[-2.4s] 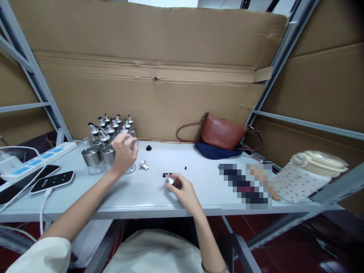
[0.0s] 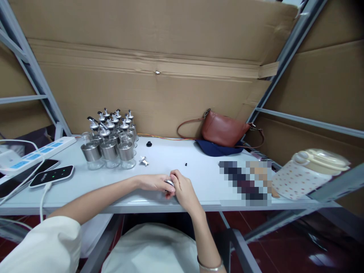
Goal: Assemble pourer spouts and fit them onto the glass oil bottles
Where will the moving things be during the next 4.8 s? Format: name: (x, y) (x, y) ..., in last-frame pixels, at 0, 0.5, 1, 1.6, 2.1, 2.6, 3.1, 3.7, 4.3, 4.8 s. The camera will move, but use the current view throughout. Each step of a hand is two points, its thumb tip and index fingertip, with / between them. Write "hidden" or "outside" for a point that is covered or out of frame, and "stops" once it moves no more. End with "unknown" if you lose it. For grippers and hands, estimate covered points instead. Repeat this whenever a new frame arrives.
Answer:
silver pourer spout body: (170, 183) (170, 180) (170, 180) (169, 171) (164, 166) (163, 165) (166, 166) (162, 163) (164, 165) (168, 169)
black spout lever cap: hidden hidden hidden (180, 172) (191, 172) (188, 173) hidden hidden hidden (178, 152)
left hand: (177, 194)/(172, 196) (176, 190)/(167, 191) (176, 190)/(166, 189) (178, 180)/(177, 176) (171, 172)/(167, 166) (168, 172)/(163, 161) (169, 173)/(167, 162) (167, 169)/(163, 160) (168, 171)/(164, 162) (172, 176)/(171, 165)
right hand: (172, 174)/(168, 180) (173, 172)/(170, 183) (174, 172)/(170, 181) (185, 169)/(178, 173) (193, 168)/(192, 173) (195, 175)/(186, 175) (187, 175)/(185, 165) (178, 174)/(180, 163) (186, 170)/(194, 156) (176, 162)/(180, 150)

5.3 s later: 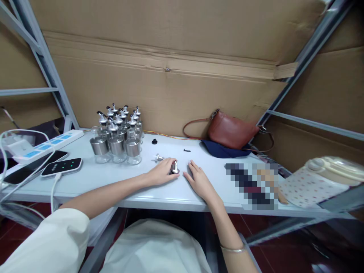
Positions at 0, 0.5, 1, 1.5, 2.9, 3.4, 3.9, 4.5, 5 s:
silver pourer spout body: (175, 168) (176, 169) (179, 170) (180, 175) (179, 171) (179, 172) (179, 171) (180, 173) (183, 170)
left hand: (179, 175)/(178, 163) (177, 177)/(180, 163) (179, 177)/(180, 169) (178, 178)/(182, 174) (176, 174)/(182, 171) (175, 175)/(182, 172) (175, 174)/(182, 171) (175, 176)/(184, 171) (179, 173)/(181, 169)
right hand: (184, 173)/(186, 163) (192, 173)/(188, 168) (187, 172)/(182, 163) (186, 172)/(183, 174) (195, 168)/(192, 169) (196, 169)/(192, 169) (195, 171)/(190, 171) (183, 177)/(183, 166) (186, 172)/(185, 173)

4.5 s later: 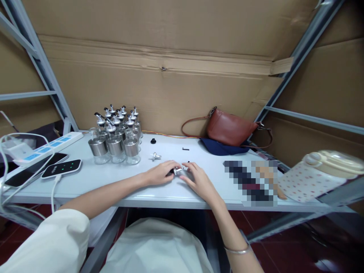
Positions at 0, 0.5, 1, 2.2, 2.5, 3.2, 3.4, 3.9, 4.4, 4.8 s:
silver pourer spout body: (178, 171) (181, 169) (180, 174) (185, 170) (191, 159) (182, 162) (179, 168) (164, 166) (162, 159) (161, 159)
black rubber stopper: (173, 171) (177, 168) (178, 172) (180, 164) (168, 137) (157, 143) stops
left hand: (173, 175)/(182, 170) (177, 171)/(179, 168) (175, 171)/(173, 171) (180, 161)/(174, 164) (168, 137)/(168, 137) (176, 156)/(178, 149) (178, 178)/(180, 167) (164, 170)/(165, 165) (164, 163)/(164, 157) (117, 129)/(102, 116)
right hand: (181, 175)/(181, 165) (184, 170)/(183, 171) (182, 174)/(186, 184) (184, 169)/(181, 175) (195, 163)/(190, 171) (187, 167)/(181, 164) (182, 170)/(177, 168) (179, 172)/(176, 168) stops

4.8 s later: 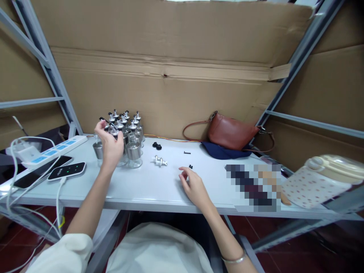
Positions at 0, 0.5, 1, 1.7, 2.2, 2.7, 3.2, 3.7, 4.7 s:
glass oil bottle with steel sleeve: (118, 152) (117, 155) (146, 175) (180, 181) (181, 183) (181, 185) (182, 184) (171, 179) (118, 152)
silver pourer spout body: (113, 131) (110, 136) (143, 152) (184, 158) (186, 157) (188, 159) (187, 156) (200, 153) (176, 180)
black spout lever cap: (111, 125) (107, 130) (143, 145) (186, 150) (188, 150) (192, 154) (193, 147) (187, 158) (178, 173)
left hand: (121, 133)/(107, 121) (116, 140)/(109, 135) (151, 158)/(150, 154) (183, 162)/(190, 162) (184, 162)/(188, 152) (184, 162)/(190, 157) (184, 160)/(189, 155) (169, 156)/(175, 152) (116, 134)/(116, 127)
right hand: (181, 175)/(178, 171) (181, 176)/(177, 171) (181, 175)/(178, 171) (187, 158)/(181, 152) (184, 160)/(179, 153) (185, 162)/(183, 154) (186, 151)/(183, 153) (209, 147)/(202, 153) (175, 175)/(173, 176)

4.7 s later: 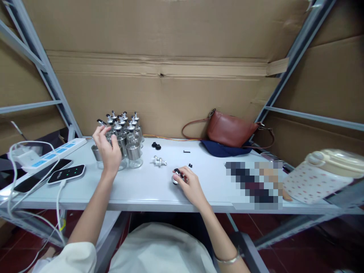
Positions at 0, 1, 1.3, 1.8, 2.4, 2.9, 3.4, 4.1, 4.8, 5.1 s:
silver pourer spout body: (176, 179) (178, 174) (175, 179) (172, 175) (171, 177) (175, 176) (177, 180) (174, 170) (173, 167) (173, 166)
black spout lever cap: (177, 172) (180, 167) (178, 167) (175, 168) (172, 169) (177, 169) (179, 173) (186, 163) (186, 151) (187, 151)
left hand: (114, 135)/(113, 128) (184, 180)/(175, 180) (185, 190)/(182, 181) (180, 187)/(172, 184) (174, 190)/(167, 191) (184, 183)/(180, 185) (185, 189)/(180, 191) (182, 177)/(179, 177) (183, 173)/(175, 167) (182, 171)/(174, 167)
right hand: (174, 174)/(172, 175) (182, 172)/(180, 164) (181, 176)/(175, 170) (177, 176)/(173, 165) (174, 177)/(169, 164) (178, 172)/(175, 167) (181, 176)/(177, 174) (192, 163)/(189, 166) (189, 153)/(189, 154) (190, 155)/(187, 151)

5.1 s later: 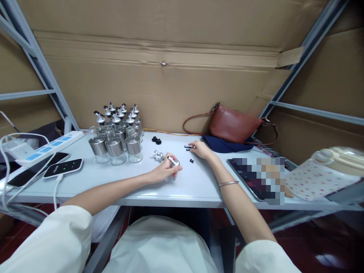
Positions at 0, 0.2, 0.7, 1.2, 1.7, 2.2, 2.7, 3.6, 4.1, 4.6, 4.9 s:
silver pourer spout body: (174, 162) (174, 162) (173, 155) (175, 159) (180, 150) (184, 150) (188, 150) (179, 149) stops
tiny black spout tip: (168, 157) (169, 157) (173, 149) hidden hidden hidden hidden (190, 145) (192, 150) (192, 154) (192, 157)
left hand: (183, 167)/(175, 162) (183, 167)/(175, 162) (179, 159)/(177, 157) (177, 156)/(176, 161) (213, 196)/(227, 187) (195, 157)/(198, 145) (191, 151)/(188, 153) (184, 154)/(183, 149) (182, 151)/(183, 147) stops
right hand: (191, 150)/(188, 147) (192, 151)/(188, 150) (187, 140)/(186, 147) (175, 151)/(178, 157) (179, 141)/(183, 150) (189, 140)/(191, 146) (188, 144)/(190, 151) (189, 142)/(191, 150) (193, 150)/(191, 149) (193, 155)/(192, 156) (191, 155)/(192, 158)

